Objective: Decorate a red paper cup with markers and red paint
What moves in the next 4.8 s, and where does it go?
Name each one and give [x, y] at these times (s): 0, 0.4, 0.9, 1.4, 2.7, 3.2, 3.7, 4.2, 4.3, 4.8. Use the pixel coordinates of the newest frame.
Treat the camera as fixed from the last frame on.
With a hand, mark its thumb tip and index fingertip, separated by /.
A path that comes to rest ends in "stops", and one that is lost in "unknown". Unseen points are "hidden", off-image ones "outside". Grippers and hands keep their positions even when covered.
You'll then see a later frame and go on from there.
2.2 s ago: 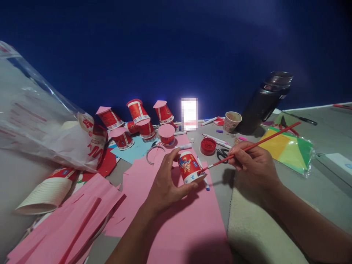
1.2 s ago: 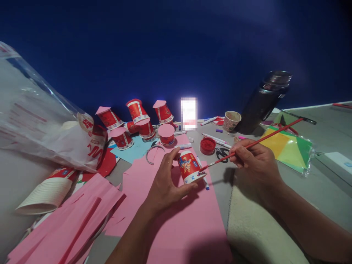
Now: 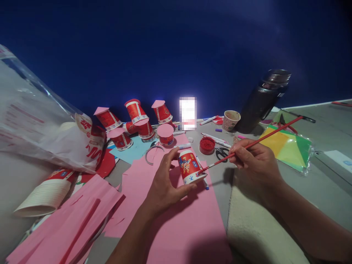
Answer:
red patterned paper cup: [190, 167] [190, 167] [189, 166] [189, 169] [190, 170] [189, 171] [189, 174] stops
left hand: [193, 182]/[180, 149] [193, 182]/[179, 149] [192, 181]/[178, 148] [197, 182]/[181, 149] [199, 184]/[183, 149] [198, 185]/[183, 149] [200, 187]/[182, 150] stops
right hand: [235, 145]/[233, 153] [233, 146]/[233, 153] [237, 143]/[234, 150] [230, 150]/[230, 156] [228, 149]/[230, 157] [227, 152]/[229, 157] [226, 152]/[229, 158] [225, 154]/[227, 160] [228, 151]/[229, 157] [225, 154]/[227, 161]

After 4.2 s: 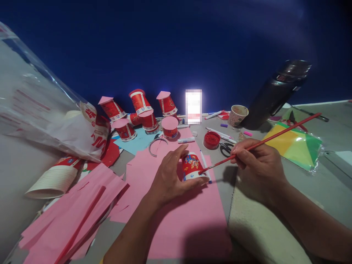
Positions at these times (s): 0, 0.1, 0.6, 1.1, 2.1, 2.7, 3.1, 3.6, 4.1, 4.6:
red patterned paper cup: [194, 168] [194, 168] [194, 169] [194, 166] [194, 163] [195, 163] [198, 165] [207, 169] [211, 168] [188, 144]
long red paintbrush: [260, 143] [261, 142] [260, 143] [267, 140] [265, 141] [269, 139] [265, 163] [246, 175] [245, 172] [277, 145]
left hand: [204, 181]/[188, 145] [204, 181]/[189, 146] [205, 181]/[189, 146] [202, 180]/[187, 143] [202, 180]/[186, 142] [202, 181]/[187, 142] [205, 183]/[188, 142] [210, 187]/[195, 146] [212, 194]/[195, 146] [190, 158]/[177, 133]
right hand: [232, 148]/[234, 155] [236, 144]/[236, 152] [233, 148]/[234, 156] [240, 142]/[240, 150] [238, 143]/[238, 151] [241, 141]/[240, 149] [229, 155]/[226, 142] [218, 192]/[210, 151] [224, 192]/[215, 142] [246, 134]/[237, 130]

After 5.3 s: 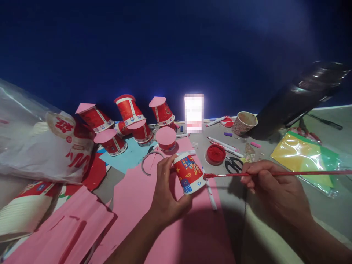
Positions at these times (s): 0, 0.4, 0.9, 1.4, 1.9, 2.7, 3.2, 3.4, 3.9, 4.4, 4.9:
red patterned paper cup: [190, 173] [190, 174] [191, 174] [192, 175] [193, 176] [194, 175] stops
long red paintbrush: [278, 174] [278, 179] [280, 175] [280, 174] [278, 169] [274, 166] [275, 170] [276, 172] [281, 171] [288, 173] [290, 175]
left hand: [190, 188]/[178, 155] [193, 188]/[181, 156] [196, 190]/[182, 158] [202, 192]/[186, 158] [204, 193]/[188, 159] [202, 193]/[187, 159] [209, 199]/[189, 160] [207, 196]/[187, 160] stops
right hand: [257, 169]/[249, 171] [250, 174]/[246, 176] [247, 171]/[242, 172] [244, 172]/[241, 171] [247, 166]/[245, 172] [248, 165]/[243, 167] [250, 169]/[243, 171] [245, 172]/[240, 173] [244, 171]/[240, 173] [247, 171]/[244, 171] [244, 173]/[242, 175]

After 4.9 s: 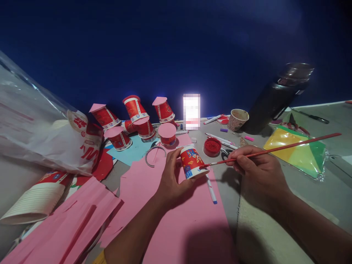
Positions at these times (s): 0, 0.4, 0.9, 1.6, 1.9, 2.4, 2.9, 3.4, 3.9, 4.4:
long red paintbrush: [268, 151] [273, 151] [274, 153] [277, 158] [277, 158] [279, 160] [280, 158] [282, 163] [282, 165] [284, 162]
right hand: [233, 154]/[232, 158] [235, 153]/[235, 157] [234, 157]/[234, 161] [233, 160]/[231, 164] [238, 158]/[235, 162] [236, 161]/[234, 165] [239, 158]/[237, 162] [236, 163]/[234, 167] [237, 166]/[234, 170] [243, 162]/[239, 164]

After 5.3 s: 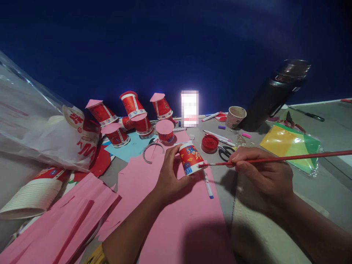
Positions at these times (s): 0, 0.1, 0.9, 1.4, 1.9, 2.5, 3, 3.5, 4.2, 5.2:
long red paintbrush: [276, 159] [276, 160] [276, 162] [277, 164] [277, 163] [278, 163] [279, 164] [291, 152] [285, 158] [287, 155]
right hand: [237, 161]/[233, 165] [236, 162]/[233, 167] [237, 162]/[233, 168] [235, 165]/[232, 170] [237, 163]/[234, 169] [238, 162]/[234, 166] [235, 163]/[232, 168] [247, 151]/[242, 156] [238, 161]/[233, 169] [238, 158]/[235, 161]

